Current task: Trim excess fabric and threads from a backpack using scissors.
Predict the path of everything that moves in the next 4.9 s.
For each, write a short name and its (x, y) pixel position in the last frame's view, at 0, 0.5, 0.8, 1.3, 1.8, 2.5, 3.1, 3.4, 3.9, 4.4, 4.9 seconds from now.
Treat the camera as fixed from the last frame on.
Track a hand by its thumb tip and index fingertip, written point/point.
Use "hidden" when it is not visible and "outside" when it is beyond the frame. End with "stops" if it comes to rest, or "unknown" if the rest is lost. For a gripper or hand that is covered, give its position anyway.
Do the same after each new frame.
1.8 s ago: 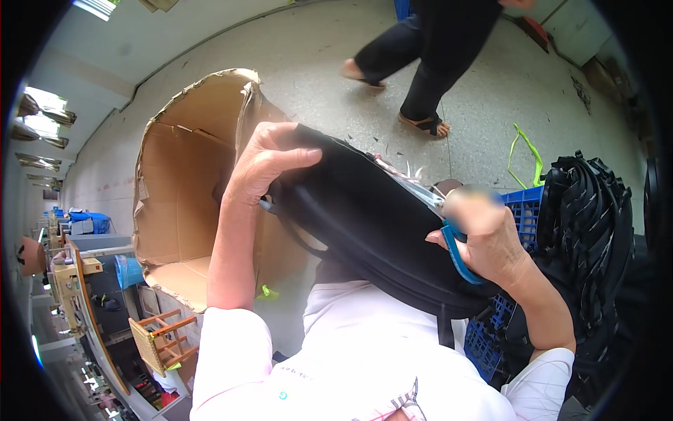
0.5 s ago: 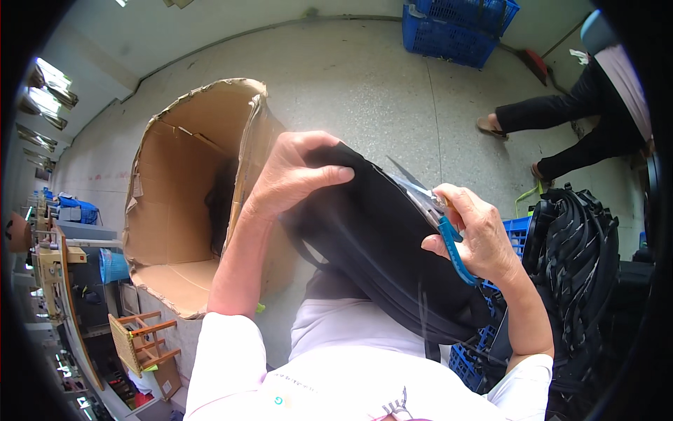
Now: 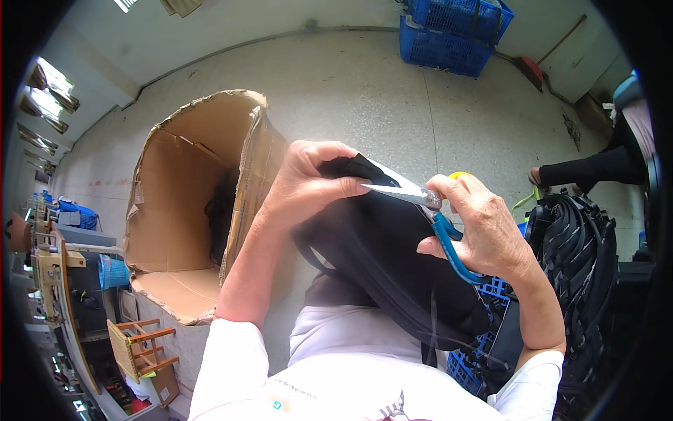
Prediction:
scissors with blue and yellow handles: (433, 202) (432, 213) (431, 205) (444, 200) (461, 192) (486, 198) (509, 162) (582, 166) (484, 300) (540, 250) (538, 251)
black backpack panel with straps: (389, 258) (385, 257) (388, 256) (396, 255) (409, 256) (421, 260) (439, 230) (477, 184) (434, 179) (440, 243) (436, 241)
left hand: (368, 187)/(366, 171) (361, 186)/(358, 169) (370, 185)/(368, 172) (397, 191)/(392, 161) (429, 200)/(415, 123) (443, 211)/(432, 121) (349, 160)/(337, 134) (406, 175)/(404, 158) (361, 131)/(369, 104) (392, 206)/(413, 180) (387, 209)/(409, 188)
right hand: (416, 248)/(437, 195) (416, 249)/(438, 210) (415, 237)/(437, 199) (426, 232)/(446, 192) (445, 228)/(466, 189) (471, 234)/(486, 189) (487, 200)/(486, 158) (546, 201)/(544, 150) (472, 294)/(474, 264) (514, 287)/(540, 237) (520, 279)/(538, 244)

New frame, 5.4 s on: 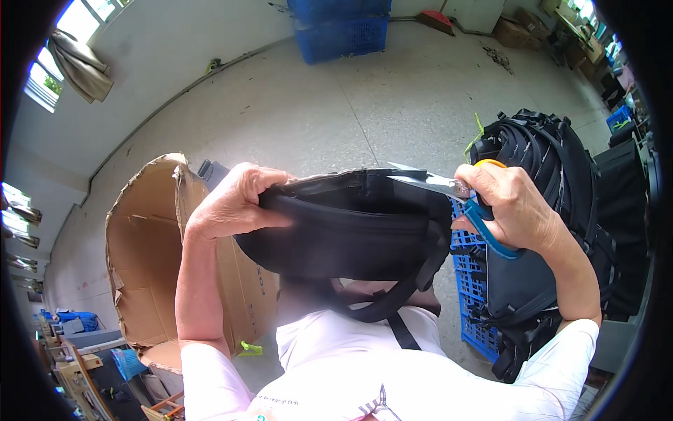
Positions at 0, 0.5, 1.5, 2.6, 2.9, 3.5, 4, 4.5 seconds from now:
scissors with blue and yellow handles: (461, 189) (460, 192) (467, 209) (428, 167) (444, 167) (424, 216) (416, 217) (403, 206)
black backpack panel with straps: (345, 229) (350, 239) (355, 250) (327, 235) (320, 222) (315, 237) (307, 241) (305, 240)
left hand: (286, 223)/(301, 194) (297, 242)/(316, 213) (309, 250)/(326, 215) (242, 222)/(228, 197) (218, 184)/(214, 166) (216, 179)/(214, 165) (215, 187)/(211, 172) (213, 192)/(209, 174)
right hand: (454, 225)/(463, 180) (456, 231)/(462, 182) (462, 236)/(465, 194) (412, 199)/(411, 166) (417, 210)/(420, 175) (414, 258)/(424, 208) (407, 250)/(418, 208) (397, 244)/(408, 198)

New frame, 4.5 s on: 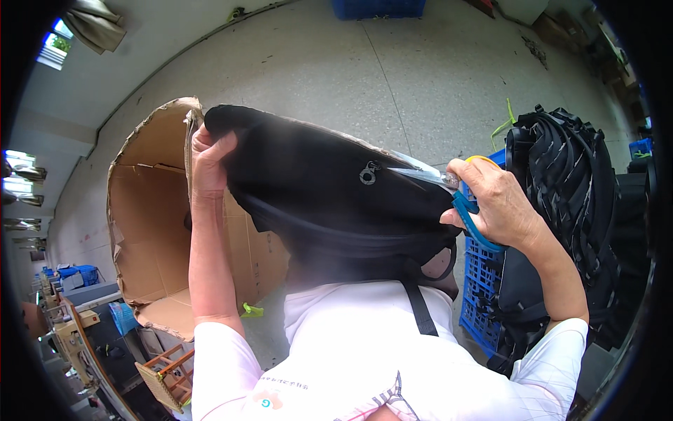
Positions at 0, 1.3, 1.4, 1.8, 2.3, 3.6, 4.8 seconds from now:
scissors with blue and yellow handles: (451, 182) (429, 175) (430, 179) (415, 173) (401, 174) (379, 175) (350, 156)
black backpack panel with straps: (334, 202) (333, 204) (333, 205) (334, 208) (331, 211) (323, 219) (320, 218)
left hand: (233, 138)/(230, 118) (237, 151)/(237, 131) (238, 152)/(238, 132) (239, 158)/(238, 137) (242, 166)/(238, 146) (246, 179)/(239, 160) (283, 190)/(274, 169)
right hand: (439, 222)/(456, 174) (421, 209)/(432, 167) (422, 210)/(433, 170) (407, 207)/(420, 164) (390, 210)/(403, 166) (370, 219)/(387, 172) (342, 206)/(353, 149)

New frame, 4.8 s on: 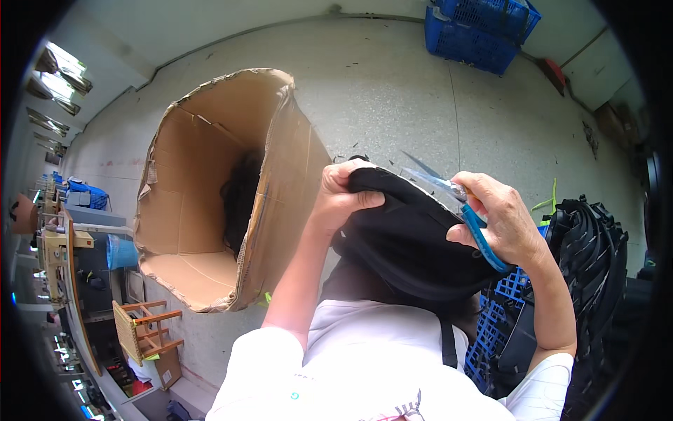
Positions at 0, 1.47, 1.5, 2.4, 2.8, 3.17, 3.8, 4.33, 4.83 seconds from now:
scissors with blue and yellow handles: (460, 196) (577, 380) (569, 390) hidden hidden (569, 125) (466, 277) (461, 287) (456, 293)
black backpack panel with straps: hidden (618, 301) (618, 301) (632, 299) (615, 277) (430, 221) (347, 229) (330, 225) (319, 229)
left hand: (384, 202)/(381, 179) (226, 133)/(216, 129) (243, 164)/(231, 161) (355, 178)/(360, 159) (587, 130)/(560, 13) (442, 159)/(441, 119) (291, 157)/(289, 140) (273, 162)/(278, 142) (264, 170)/(263, 153)
right hand: (443, 236)/(459, 190) (576, 364)/(577, 371) (572, 375)/(570, 381) unknown

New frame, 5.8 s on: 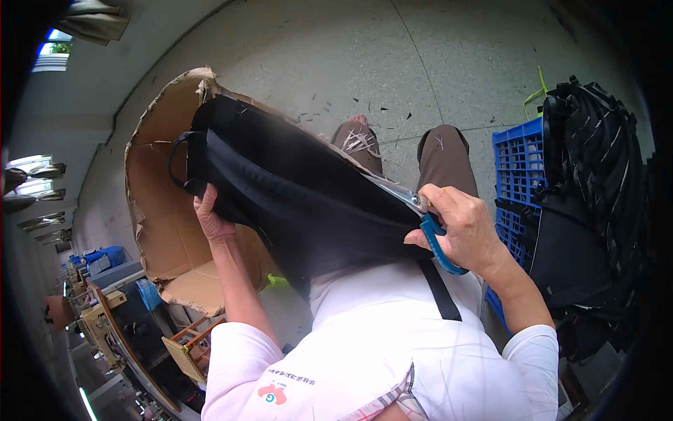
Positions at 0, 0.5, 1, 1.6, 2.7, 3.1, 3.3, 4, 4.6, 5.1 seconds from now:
scissors with blue and yellow handles: (422, 205) (410, 192) (395, 175) (389, 174) (376, 168) (398, 157) (397, 145) (381, 140) (404, 131) (424, 122)
black backpack panel with straps: (300, 198) (305, 195) (312, 199) (310, 199) (312, 204) (321, 202) (322, 198) stops
left hand: (212, 185)/(207, 170) (216, 188)/(211, 173) (220, 192)/(215, 175) (222, 196)/(219, 177) (228, 200)/(231, 175) (231, 199)/(230, 171) (234, 197)/(229, 166) (239, 200)/(227, 168) (249, 201)/(218, 185) (252, 204)/(223, 173)
right hand: (403, 241)/(428, 201) (396, 233)/(417, 186) (381, 219)/(400, 170) (373, 216)/(394, 165) (360, 210)/(382, 156) (378, 201)/(392, 153) (379, 206)/(392, 135) (362, 196)/(382, 130) (388, 178)/(406, 127) (410, 176)/(422, 119)

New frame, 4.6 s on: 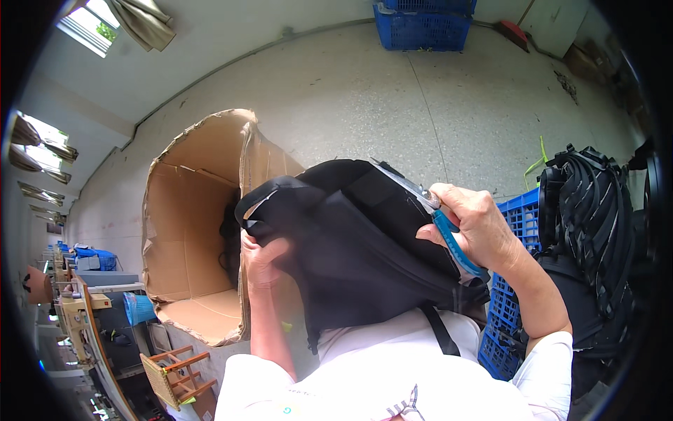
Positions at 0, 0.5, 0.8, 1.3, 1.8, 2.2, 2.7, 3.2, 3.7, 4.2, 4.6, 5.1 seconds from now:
scissors with blue and yellow handles: (432, 202) (448, 196) (446, 160) (551, 149) (531, 241) (523, 209) (513, 214) (509, 210) (508, 209) (506, 214) (513, 220) (504, 216)
black backpack panel with straps: (352, 250) (357, 250) (381, 237) (397, 168) (398, 248) (407, 250) (404, 251) (403, 251) (407, 256) (410, 260) stops
left hand: (286, 244)/(256, 224) (293, 246)/(265, 214) (326, 228)/(296, 174) (277, 186)/(271, 164) (378, 192)/(378, 181) (393, 197)/(387, 189) (386, 198)/(389, 187) (383, 204)/(392, 191) (385, 213)/(400, 197) (393, 219)/(410, 200) (398, 219)/(414, 201) (402, 220)/(419, 203)
right hand: (418, 237)/(432, 199) (435, 236)/(445, 194) (431, 199)/(430, 167) (514, 171)/(509, 130) (506, 262)/(517, 227) (509, 250)/(517, 199) (502, 255)/(508, 206) (497, 249)/(507, 205) (499, 250)/(508, 203) (500, 252)/(511, 206) (506, 249)/(520, 213) (495, 257)/(507, 209)

